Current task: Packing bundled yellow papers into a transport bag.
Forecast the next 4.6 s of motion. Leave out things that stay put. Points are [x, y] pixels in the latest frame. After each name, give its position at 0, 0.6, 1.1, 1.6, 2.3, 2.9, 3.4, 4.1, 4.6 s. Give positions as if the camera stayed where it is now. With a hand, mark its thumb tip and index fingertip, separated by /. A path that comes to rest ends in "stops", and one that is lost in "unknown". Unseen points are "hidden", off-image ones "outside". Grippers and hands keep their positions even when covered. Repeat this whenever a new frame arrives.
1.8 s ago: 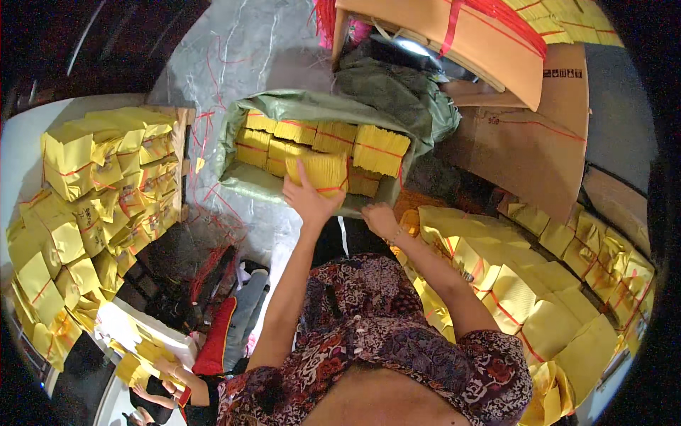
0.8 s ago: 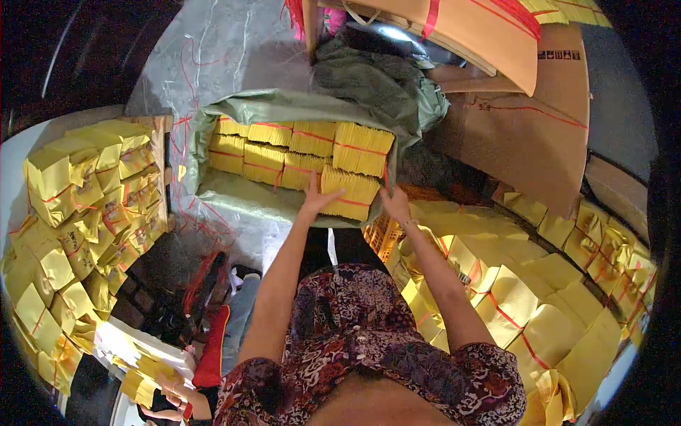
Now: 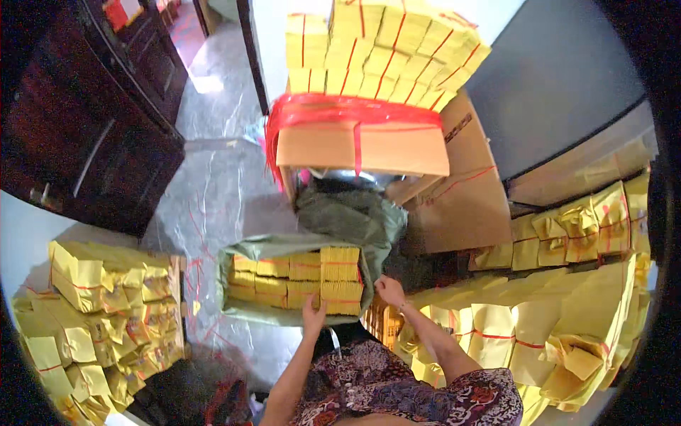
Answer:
yellow paper bundle tied with red string: [404, 23] [404, 23] [396, 19] [397, 21] [338, 209] [287, 291] [301, 272] stops
left hand: [324, 302]/[314, 292] [344, 276]/[338, 269] [332, 276]/[326, 269] [344, 274]/[337, 267] [325, 261]/[321, 242] [269, 303]/[287, 289] [281, 282]/[301, 272] stops
right hand: [377, 282]/[379, 282] [415, 54]/[407, 66] [409, 18]/[405, 34] [412, 25]/[410, 53] [375, 228]/[379, 213] [318, 265]/[324, 245] [317, 230]/[319, 228] [317, 239]/[320, 237] [313, 244]/[315, 244]

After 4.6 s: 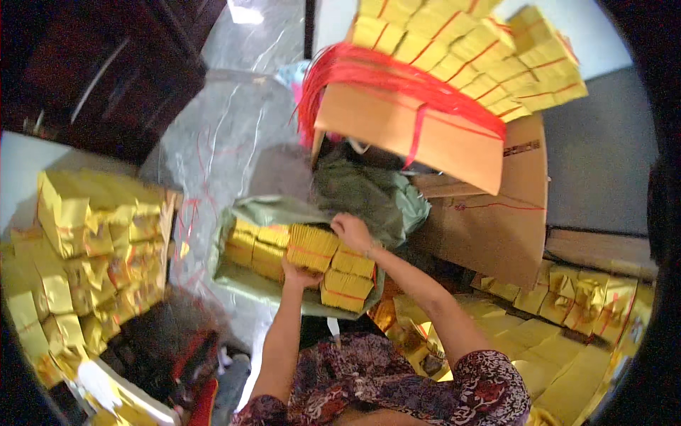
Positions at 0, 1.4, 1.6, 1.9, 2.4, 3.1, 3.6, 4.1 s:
yellow paper bundle tied with red string: hidden [538, 41] [546, 44] [502, 99] [301, 288] [300, 284] [316, 277] [301, 287]
left hand: [290, 252]/[312, 248] [313, 277]/[322, 278] [324, 272]/[326, 268] [331, 267]/[333, 261] [281, 292]/[261, 301] [285, 293]/[274, 287] [301, 276]/[299, 266] [279, 283]/[272, 275]
right hand: [334, 225]/[336, 224] [556, 50]/[532, 45] [567, 58]/[545, 48] [533, 133]/[513, 120] [324, 290]/[335, 276] [295, 282]/[336, 274] [298, 281]/[325, 272] [341, 242]/[340, 239]

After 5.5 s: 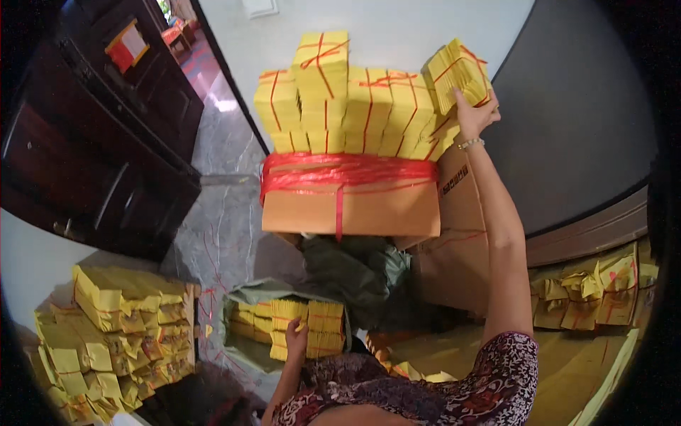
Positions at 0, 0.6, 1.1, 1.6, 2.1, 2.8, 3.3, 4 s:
yellow paper bundle tied with red string: [460, 75] [273, 314] [245, 344] [251, 328] [247, 323] [245, 309] [243, 309] [251, 298]
left hand: [306, 326]/[300, 318] [266, 328]/[273, 315] [244, 352]/[251, 340] [230, 333]/[227, 335] [228, 305]/[226, 303] [225, 297]/[227, 292] [219, 312]/[215, 304] [223, 304]/[215, 297]
right hand: [457, 90]/[492, 94] [298, 339]/[304, 300] [273, 369]/[271, 332] [263, 325]/[286, 308] [248, 319]/[268, 298] [242, 303]/[268, 289] [236, 296]/[260, 287] [246, 299]/[249, 295]

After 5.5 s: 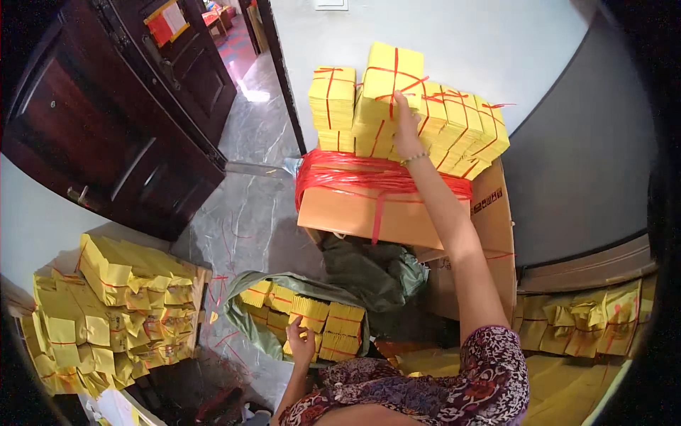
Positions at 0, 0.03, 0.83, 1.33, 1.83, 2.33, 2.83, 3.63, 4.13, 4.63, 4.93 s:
yellow paper bundle tied with red string: [394, 75] [394, 75] [367, 111] [347, 145] [332, 293] [287, 343] [280, 320] [271, 308] [273, 305] [266, 304] [272, 301]
left hand: [311, 330]/[301, 319] [312, 330]/[302, 319] [328, 186]/[299, 170] [327, 155]/[334, 155] [308, 296]/[320, 290] [271, 337]/[289, 338] [251, 312]/[267, 316] [260, 295]/[262, 292] [264, 288]/[276, 288] [257, 305]/[260, 300] [263, 301]/[267, 297]
right hand: [392, 95]/[411, 110] [394, 97]/[409, 113] [394, 140]/[395, 130] [374, 168]/[380, 147] [356, 282]/[349, 266] [305, 377]/[314, 324] [291, 323]/[304, 310] [274, 305]/[298, 296] [271, 296]/[299, 287] [276, 306]/[284, 294] [285, 300]/[290, 289]

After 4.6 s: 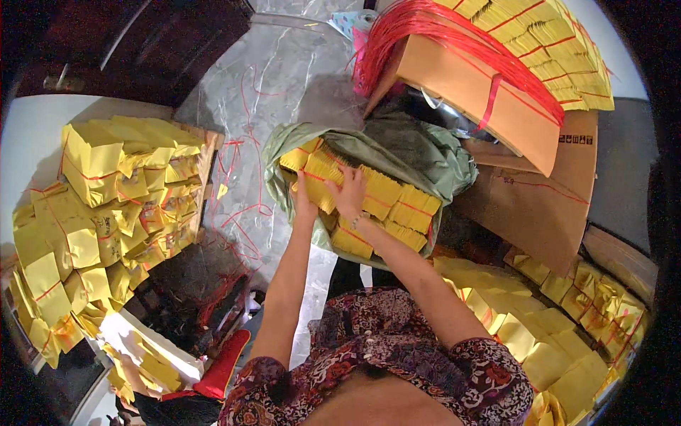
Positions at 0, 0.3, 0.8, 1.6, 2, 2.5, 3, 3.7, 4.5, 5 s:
yellow paper bundle tied with red string: [323, 178] [332, 173] [341, 168] [339, 169] stops
yellow paper bundle tied with red string: outside outside outside outside outside outside outside outside [472, 49] [398, 235]
left hand: [301, 178]/[302, 171] [310, 172]/[312, 168] [324, 168]/[319, 165] [309, 174]/[303, 174] [304, 188]/[294, 183] [382, 227]/[375, 217] [358, 227]/[349, 216] outside [453, 78]/[428, 51] [381, 238]/[370, 233]
right hand: [329, 182]/[343, 167] [340, 175]/[348, 160] [364, 171]/[371, 163] [379, 189]/[378, 177] [398, 175]/[396, 168] [512, 27]/[503, 29] outside [476, 3]/[480, 10] [476, 89]/[481, 69] [413, 224]/[417, 210]

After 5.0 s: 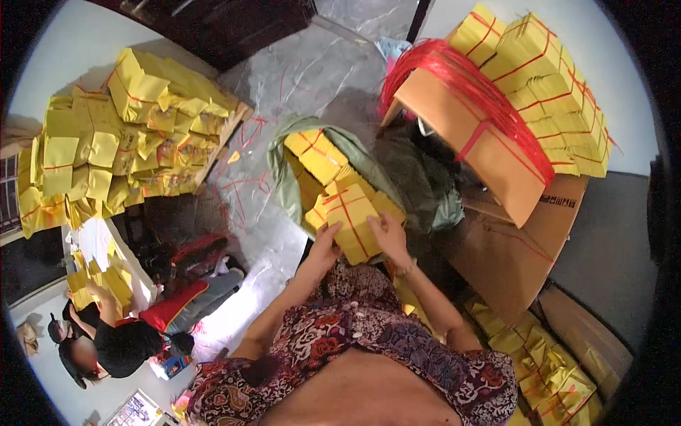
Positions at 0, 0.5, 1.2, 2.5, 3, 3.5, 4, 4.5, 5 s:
yellow paper bundle tied with red string: [353, 224] [347, 226] [362, 234] [289, 182] [293, 179] [285, 174] stops
left hand: [339, 223]/[333, 220] [323, 209]/[317, 196] [348, 241]/[349, 229] [268, 194]/[264, 188] [273, 181]/[264, 175] [261, 184]/[257, 180] [265, 192]/[254, 179] [369, 203]/[368, 186] [454, 94]/[444, 76]
right hand: [370, 221]/[380, 213] [369, 230]/[384, 232] [373, 233]/[400, 242] [282, 177]/[319, 185] [302, 181]/[323, 187] [283, 172]/[304, 172] [289, 188]/[292, 186] [512, 67]/[531, 58] [508, 70]/[527, 50]

